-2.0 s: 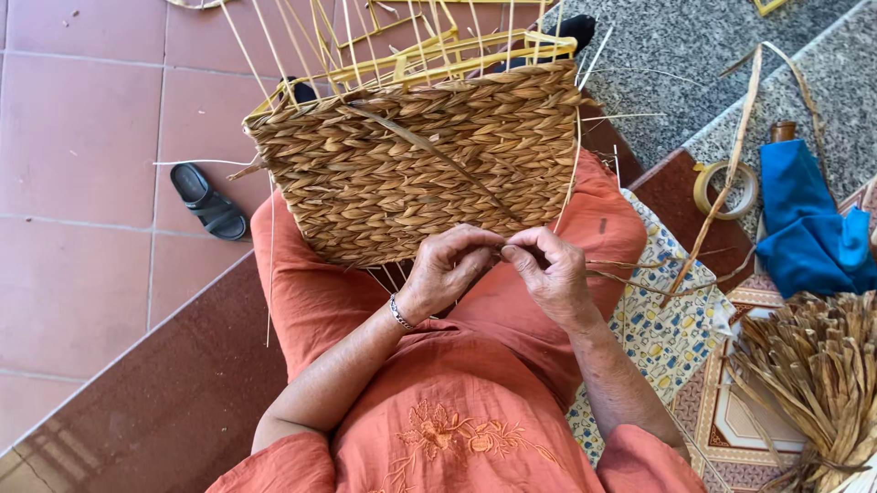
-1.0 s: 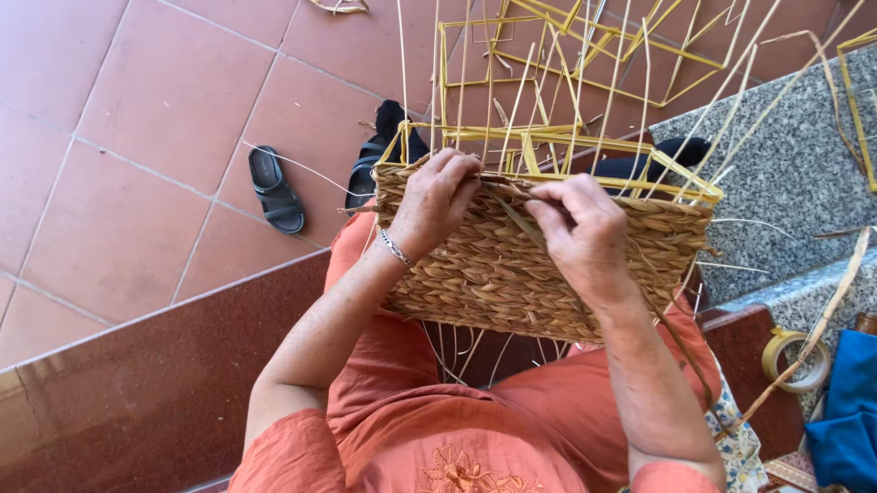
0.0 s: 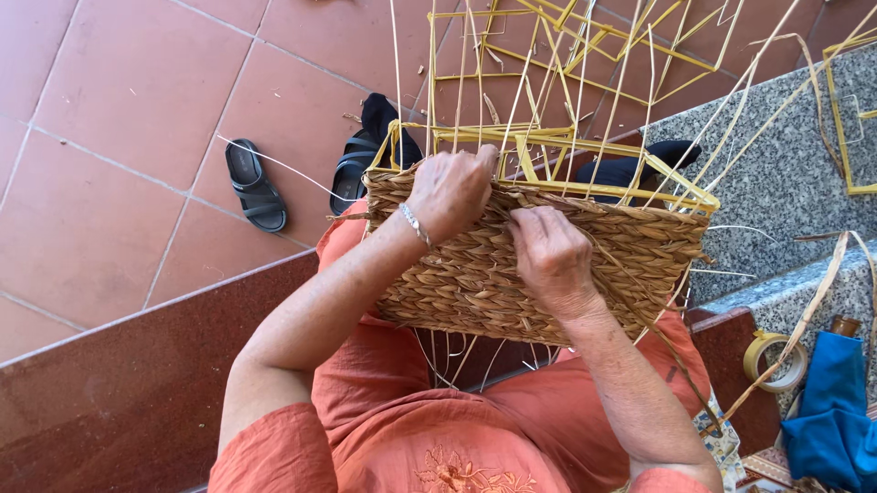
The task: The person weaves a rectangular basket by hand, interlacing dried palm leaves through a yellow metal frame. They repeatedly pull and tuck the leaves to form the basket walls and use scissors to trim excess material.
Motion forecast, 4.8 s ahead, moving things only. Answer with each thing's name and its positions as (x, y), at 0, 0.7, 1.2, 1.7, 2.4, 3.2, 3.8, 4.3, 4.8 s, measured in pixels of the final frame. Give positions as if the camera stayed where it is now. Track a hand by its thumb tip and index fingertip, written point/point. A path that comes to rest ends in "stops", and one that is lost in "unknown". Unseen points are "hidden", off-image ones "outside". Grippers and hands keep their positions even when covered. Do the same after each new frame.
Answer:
woven rectangular basket on yellow frame: (532, 252) (530, 251) (513, 247) (484, 230) (499, 229) (526, 254) stops
dark dried palm leaf strand: (630, 304) (595, 271) (654, 335) (550, 269) (552, 265) (653, 321) hidden hidden hidden
long tan dried palm leaf strand: (809, 315) (809, 315) (809, 315) (809, 315) (779, 293) (639, 268) (550, 292) (489, 315) hidden
left hand: (481, 178)/(488, 162) (503, 187)/(502, 173) (460, 190)/(466, 182) (393, 152)/(389, 151) (424, 162)/(420, 153) (463, 215)/(470, 207) (471, 271)/(482, 259) (390, 283)/(409, 285) (433, 222)/(434, 196)
right hand: (511, 221)/(517, 211) (546, 193)/(556, 191) (528, 207)/(550, 211) (692, 412)/(690, 406) (750, 332)/(756, 333) (495, 196)/(512, 196) (409, 331)/(419, 315) (628, 295)/(609, 282) unknown

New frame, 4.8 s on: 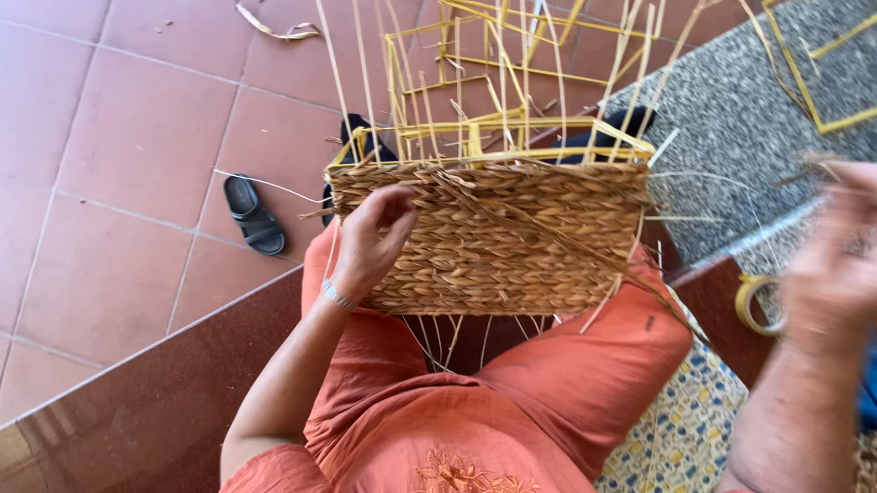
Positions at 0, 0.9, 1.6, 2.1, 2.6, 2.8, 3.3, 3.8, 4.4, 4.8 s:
left hand: (413, 220)/(410, 196) (448, 199)/(449, 192) (471, 172)/(484, 160) (480, 187)/(491, 172) (488, 181)/(480, 161) (477, 197)/(473, 184) (469, 203)/(459, 196) (472, 169)/(463, 161) (461, 177)/(459, 174) (466, 183)/(472, 177)

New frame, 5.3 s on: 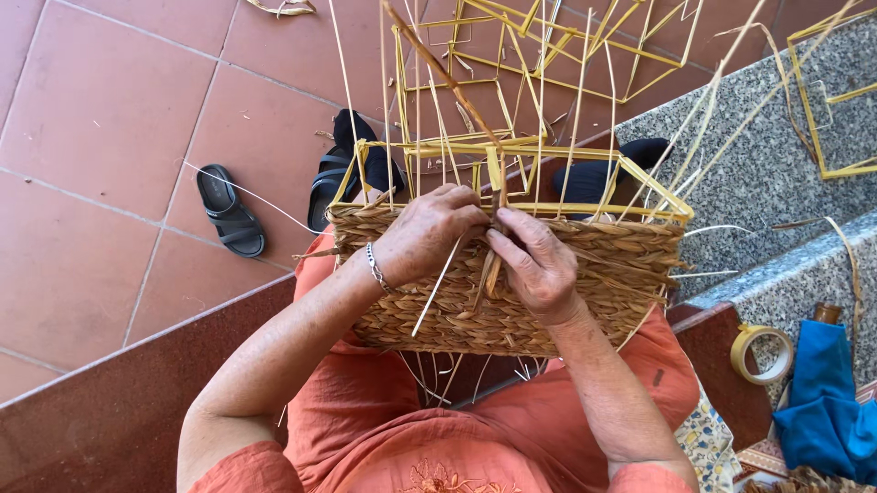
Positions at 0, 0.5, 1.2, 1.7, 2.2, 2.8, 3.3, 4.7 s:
woven rectangular basket on yellow frame: (504, 267) (504, 271) (507, 279) (509, 280) (510, 285) (508, 281) (505, 287) (478, 265)
left hand: (476, 233)/(483, 219) (469, 204)/(472, 204) (464, 228)/(488, 222) (478, 230)/(486, 230) (412, 157)/(408, 147) (465, 223)/(479, 220) (487, 231)/(473, 225) (545, 185)/(538, 181)
right hand: (487, 248)/(492, 235) (485, 238)/(488, 232) (481, 251)/(484, 238) (487, 250)/(495, 232) (493, 252)/(500, 232) (489, 234)/(486, 219) (512, 206)/(499, 201) (544, 216)/(552, 205)

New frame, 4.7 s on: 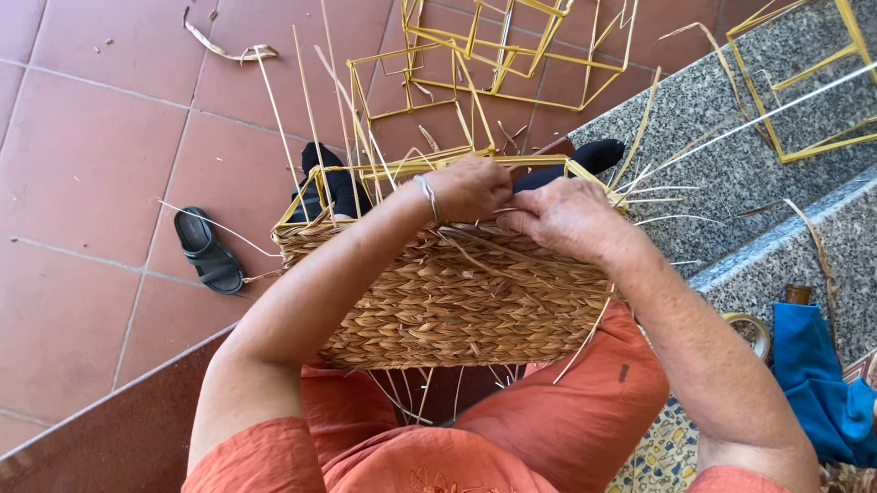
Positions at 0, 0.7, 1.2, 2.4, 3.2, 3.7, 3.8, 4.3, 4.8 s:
woven rectangular basket on yellow frame: (452, 281) (446, 274) (452, 270) (468, 263) (457, 269) (455, 273) stops
left hand: (509, 197)/(502, 193) (499, 226)/(503, 210) (471, 148)/(470, 153) (454, 197)/(461, 187) (500, 186)/(492, 183) (469, 226)/(485, 199) (476, 231)/(479, 208) (483, 215)/(495, 201) (467, 205)/(498, 145)
right hand: (509, 226)/(517, 215) (513, 252)/(524, 247) (516, 218)/(526, 203) (463, 246)/(477, 255) (500, 254)/(505, 239) (511, 195)/(516, 192) (519, 189)/(528, 187) (540, 190)/(541, 200) (549, 204)/(560, 200)

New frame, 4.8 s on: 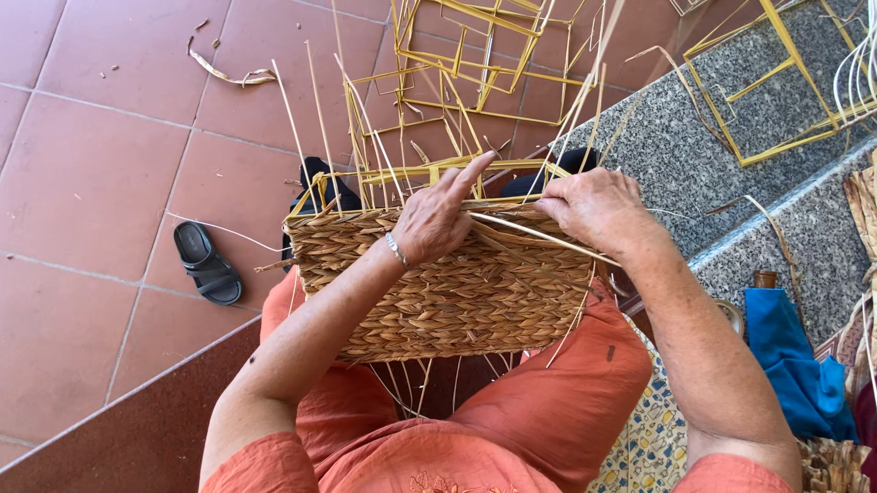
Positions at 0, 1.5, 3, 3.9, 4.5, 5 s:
woven rectangular basket on yellow frame: (444, 274) (403, 255) (358, 261) (375, 244) (419, 270) (441, 278)
small tied bundle of dried palm leaves: hidden hidden (800, 293) (795, 349) (773, 343) (773, 343)
left hand: (458, 210)/(485, 152) (398, 209)/(396, 199) (282, 195)/(276, 198) (367, 184)/(360, 180) (429, 207)/(424, 196) (441, 245)/(445, 236)
right hand: (535, 206)/(545, 203) (548, 236)/(562, 238) (758, 304)/(785, 300) (642, 298)/(642, 297) (494, 257)/(504, 249) (466, 217)/(478, 213)

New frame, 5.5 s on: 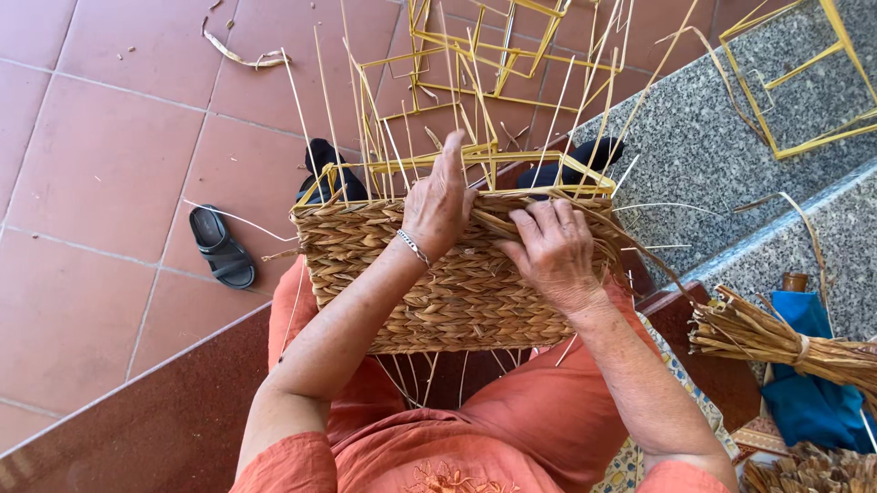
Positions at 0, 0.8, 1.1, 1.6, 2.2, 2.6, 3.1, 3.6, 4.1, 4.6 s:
woven rectangular basket on yellow frame: (452, 267) (451, 268) (447, 268) (447, 269) (437, 270) stops
left hand: (469, 190)/(460, 143) (505, 209)/(498, 195) (489, 211)/(488, 200) (490, 191)/(485, 168) (499, 200)/(520, 192) (514, 232)/(510, 211) (507, 216)/(502, 203) (512, 186)/(499, 159) (521, 182)/(529, 171) (543, 224)/(534, 199)
right hand: (500, 241)/(516, 218) (546, 195)/(551, 190) (517, 201)/(533, 192) (531, 213)/(544, 208) (553, 252)/(555, 225) (559, 198)/(555, 188) (524, 208)/(541, 196) (539, 211)/(554, 205) (553, 225)/(563, 218) (572, 194)/(584, 189)

